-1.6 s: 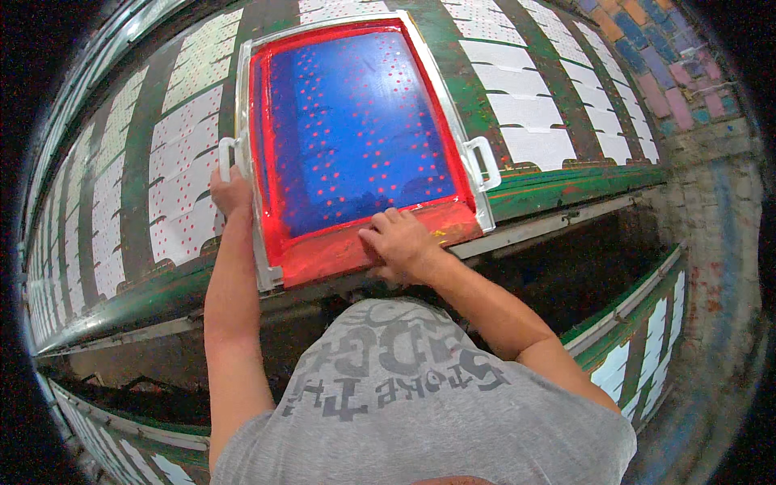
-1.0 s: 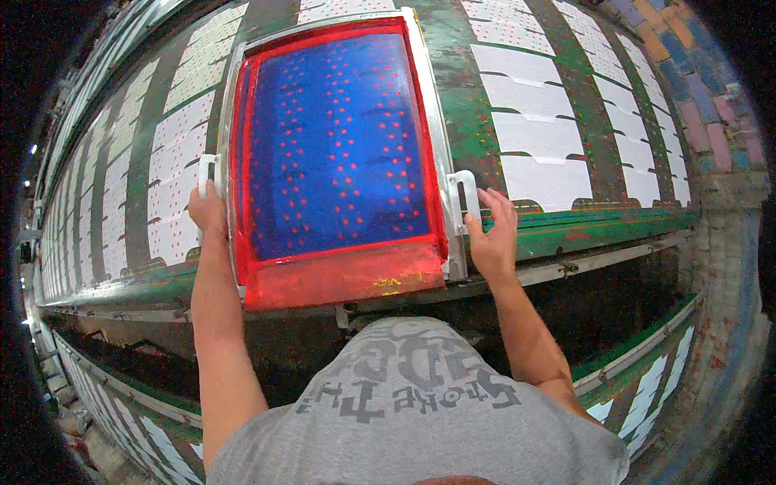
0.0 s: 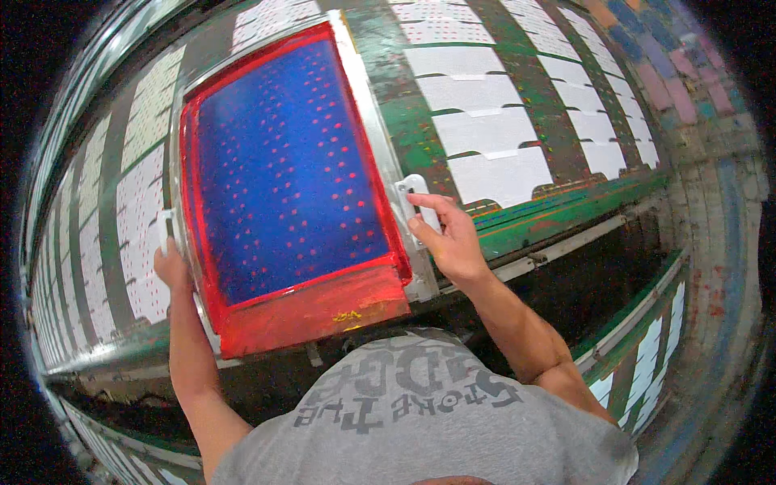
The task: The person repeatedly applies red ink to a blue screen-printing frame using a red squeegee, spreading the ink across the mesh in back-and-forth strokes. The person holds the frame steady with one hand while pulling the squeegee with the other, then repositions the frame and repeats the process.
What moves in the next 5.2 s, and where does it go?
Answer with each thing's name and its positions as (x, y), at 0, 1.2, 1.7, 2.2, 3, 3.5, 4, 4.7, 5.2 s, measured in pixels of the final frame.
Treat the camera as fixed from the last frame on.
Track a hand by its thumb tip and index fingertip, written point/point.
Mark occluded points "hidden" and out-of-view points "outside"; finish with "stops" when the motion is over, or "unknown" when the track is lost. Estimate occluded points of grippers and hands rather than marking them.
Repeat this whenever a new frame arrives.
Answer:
blue mesh screen-printing frame with white handles: (286, 177) (472, 131) (463, 133) (466, 131) (473, 131) (463, 133) (457, 133) (465, 141) (469, 135)
red ink-stained squeegee: (315, 314) (505, 245) (494, 248) (516, 231) (518, 215) (462, 89) (432, 34) (462, 82) (510, 199)
left hand: (168, 237)/(166, 244) (350, 160)/(342, 168) (351, 163)/(339, 171) (360, 168)/(340, 165) (358, 167)/(338, 155) (357, 177)/(336, 165) (358, 183)/(339, 168) (355, 177)/(339, 166) (355, 169)/(339, 156)
right hand: (411, 221)/(412, 197) (576, 176)/(572, 165) (565, 212)/(565, 190) (540, 236)/(526, 223) (530, 215)/(515, 203) (474, 91)/(461, 83) (446, 32)/(429, 25) (473, 83)/(458, 77) (521, 199)/(508, 192)

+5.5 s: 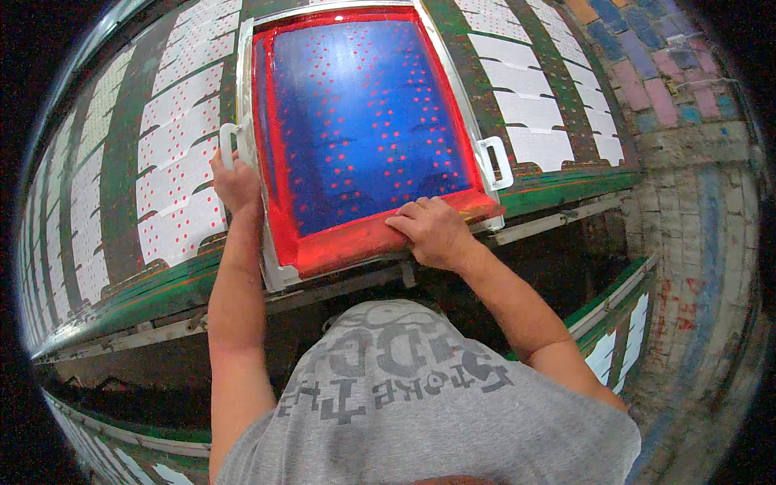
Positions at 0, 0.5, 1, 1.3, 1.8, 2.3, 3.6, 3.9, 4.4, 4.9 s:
blue mesh screen-printing frame with white handles: (364, 129) (355, 124) (367, 118) (368, 121) (399, 106) (503, 102) (500, 112) (506, 110) (510, 114) (512, 119)
red ink-stained squeegee: (400, 232) (404, 237) (389, 245) (393, 246) (423, 234) (526, 206) (552, 197) (548, 194) (556, 186) (558, 197)
left hand: (234, 160)/(223, 147) (220, 165)/(206, 155) (213, 169)/(201, 169) (214, 174)/(202, 176) (221, 157)/(213, 158) (366, 116)/(355, 113) (424, 116)/(409, 111) (428, 94)/(412, 81) (425, 92)/(415, 79) (427, 95)/(418, 83)
right hand: (408, 242)/(393, 222) (425, 273)/(416, 244) (489, 181)/(491, 160) (488, 172)/(485, 158) (521, 156)/(520, 138) (573, 154)/(571, 145) (569, 214)/(568, 194) (573, 205)/(566, 194) (567, 186)/(552, 177) (565, 199)/(555, 186)

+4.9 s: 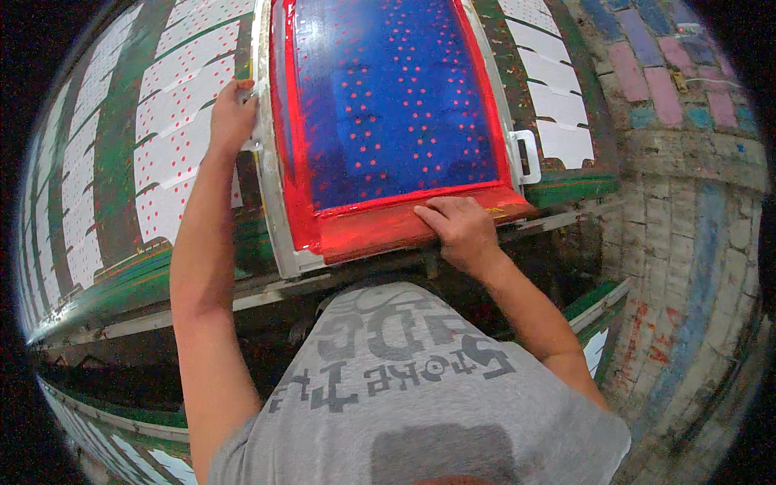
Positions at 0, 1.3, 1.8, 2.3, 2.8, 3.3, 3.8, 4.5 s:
blue mesh screen-printing frame with white handles: (390, 103) (375, 95) (382, 104) (386, 100) (386, 100) (365, 98) (395, 97) (463, 81)
red ink-stained squeegee: (427, 223) outside (384, 31) (410, 174) (417, 226) (375, 223) (410, 232) (472, 208)
left hand: (254, 98)/(248, 84) (245, 120)/(242, 103) (244, 114)/(241, 98) (245, 99)/(235, 84) (241, 120)/(228, 119) (221, 133)/(208, 136) (221, 138)/(211, 142) (268, 102)/(258, 102)
right hand: (443, 225)/(421, 206) outside (394, 30)/(381, 26) (425, 176)/(408, 169) (412, 255)/(407, 216) (502, 203)/(508, 180) (512, 163)/(511, 146) (561, 145)/(560, 130)

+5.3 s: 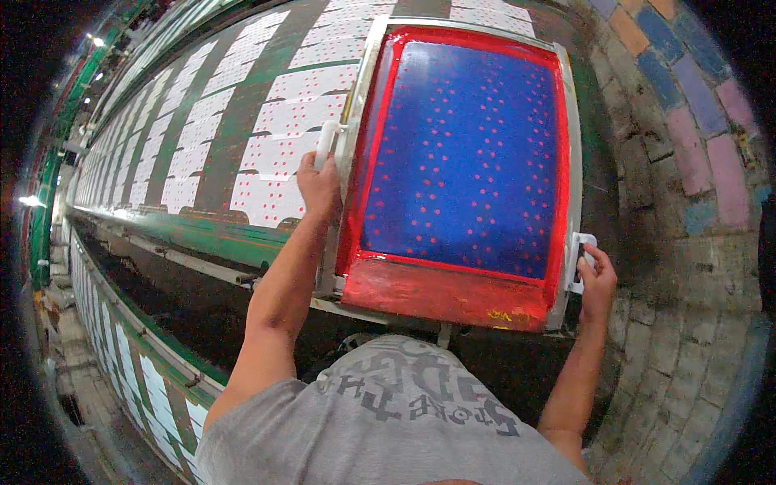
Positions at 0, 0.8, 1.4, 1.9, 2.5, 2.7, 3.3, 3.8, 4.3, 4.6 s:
blue mesh screen-printing frame with white handles: (463, 164) (468, 169) (462, 183) (466, 186) (464, 175) (463, 170) (461, 166) (467, 179) (470, 181) (474, 183)
red ink-stained squeegee: (444, 295) (450, 297) (469, 281) (455, 303) (478, 143) (482, 89) (484, 51) (485, 119) (471, 265) (460, 298)
left hand: (328, 155)/(326, 153) (340, 168)/(335, 162) (350, 161)/(338, 144) (350, 163)/(338, 144) (340, 170)/(328, 153) (338, 174)/(326, 156) (335, 178)/(323, 160) (335, 171)/(326, 155) (341, 164)/(336, 147) (343, 160)/(335, 142)
right hand: (578, 261)/(583, 246) (490, 329)/(481, 306) (486, 287)/(469, 271) (475, 312)/(457, 286) (490, 145)/(476, 131) (491, 94)/(477, 83) (497, 56)/(489, 50) (494, 120)/(483, 113) (484, 271)/(468, 255) (454, 319)/(457, 282)

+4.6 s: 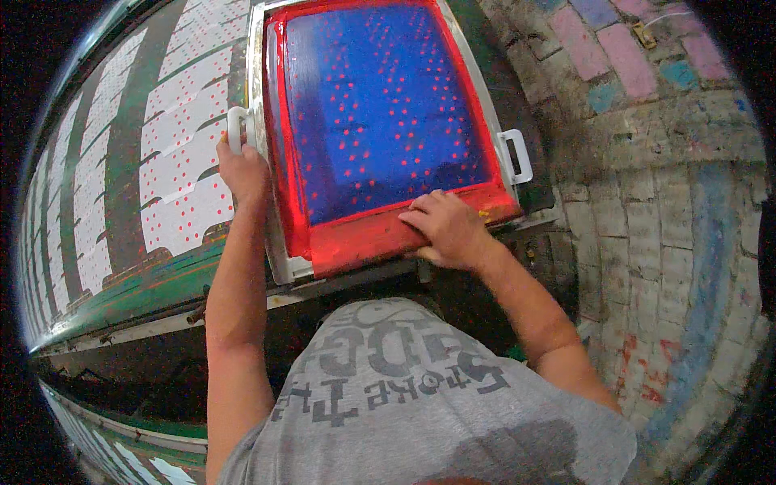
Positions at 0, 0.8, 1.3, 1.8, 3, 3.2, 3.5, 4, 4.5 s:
blue mesh screen-printing frame with white handles: (382, 119) (384, 105) (391, 97) (498, 84) (501, 233) (538, 291) (565, 373) (570, 420) (572, 409)
red ink-stained squeegee: (415, 230) (405, 236) (414, 240) (517, 202) (548, 244) (571, 256) (585, 294) (585, 345) (575, 351)
left hand: (242, 146)/(228, 131) (224, 151)/(213, 153) (225, 152)/(211, 155) (316, 107)/(303, 107) (423, 387)/(410, 383) (503, 415)/(490, 416) (558, 421)/(552, 425) (593, 401)/(591, 403) (613, 367)/(611, 367)
right hand: (417, 252)/(405, 216) (505, 172)/(508, 150) (537, 178)/(535, 148) (615, 154)/(606, 133) (571, 97)/(547, 84) (566, 111)/(540, 104) (578, 213)/(552, 227) (572, 383)/(554, 397) (554, 423)/(544, 429)

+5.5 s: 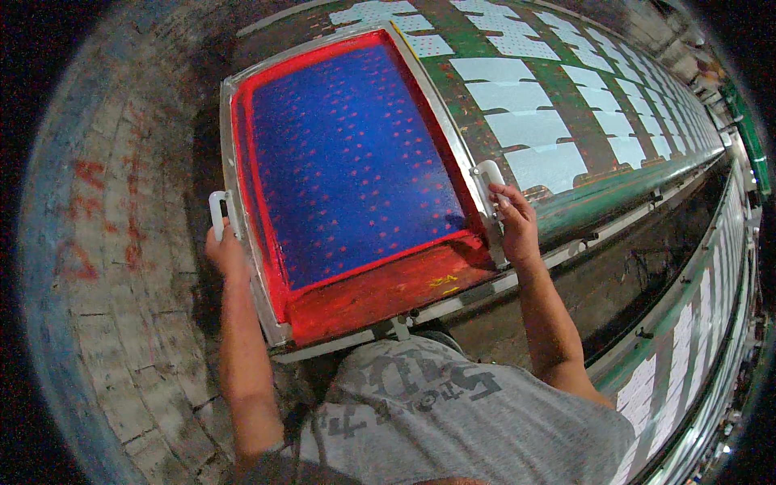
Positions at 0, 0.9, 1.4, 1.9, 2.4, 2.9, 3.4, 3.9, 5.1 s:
blue mesh screen-printing frame with white handles: (352, 172) (363, 174) (365, 191) (358, 185) (366, 179) (354, 183) (345, 183) (348, 186) (365, 180)
red ink-stained squeegee: (393, 292) (392, 291) (385, 265) (386, 265) (391, 284) (351, 149) (323, 76) (325, 76) (396, 290)
left hand: (227, 227)/(226, 219) (239, 213)/(233, 205) (245, 191)/(242, 181) (250, 189)/(246, 179) (249, 192)/(246, 182) (242, 205)/(238, 195) (243, 215)/(238, 204) (239, 217)/(236, 204) (241, 192)/(234, 185)
right hand: (500, 202)/(492, 187) (432, 303)/(410, 284) (400, 260)/(394, 252) (402, 263)/(391, 257) (401, 289)/(384, 268) (359, 147)/(345, 143) (328, 72)/(320, 70) (331, 73)/(325, 71) (399, 303)/(385, 278)

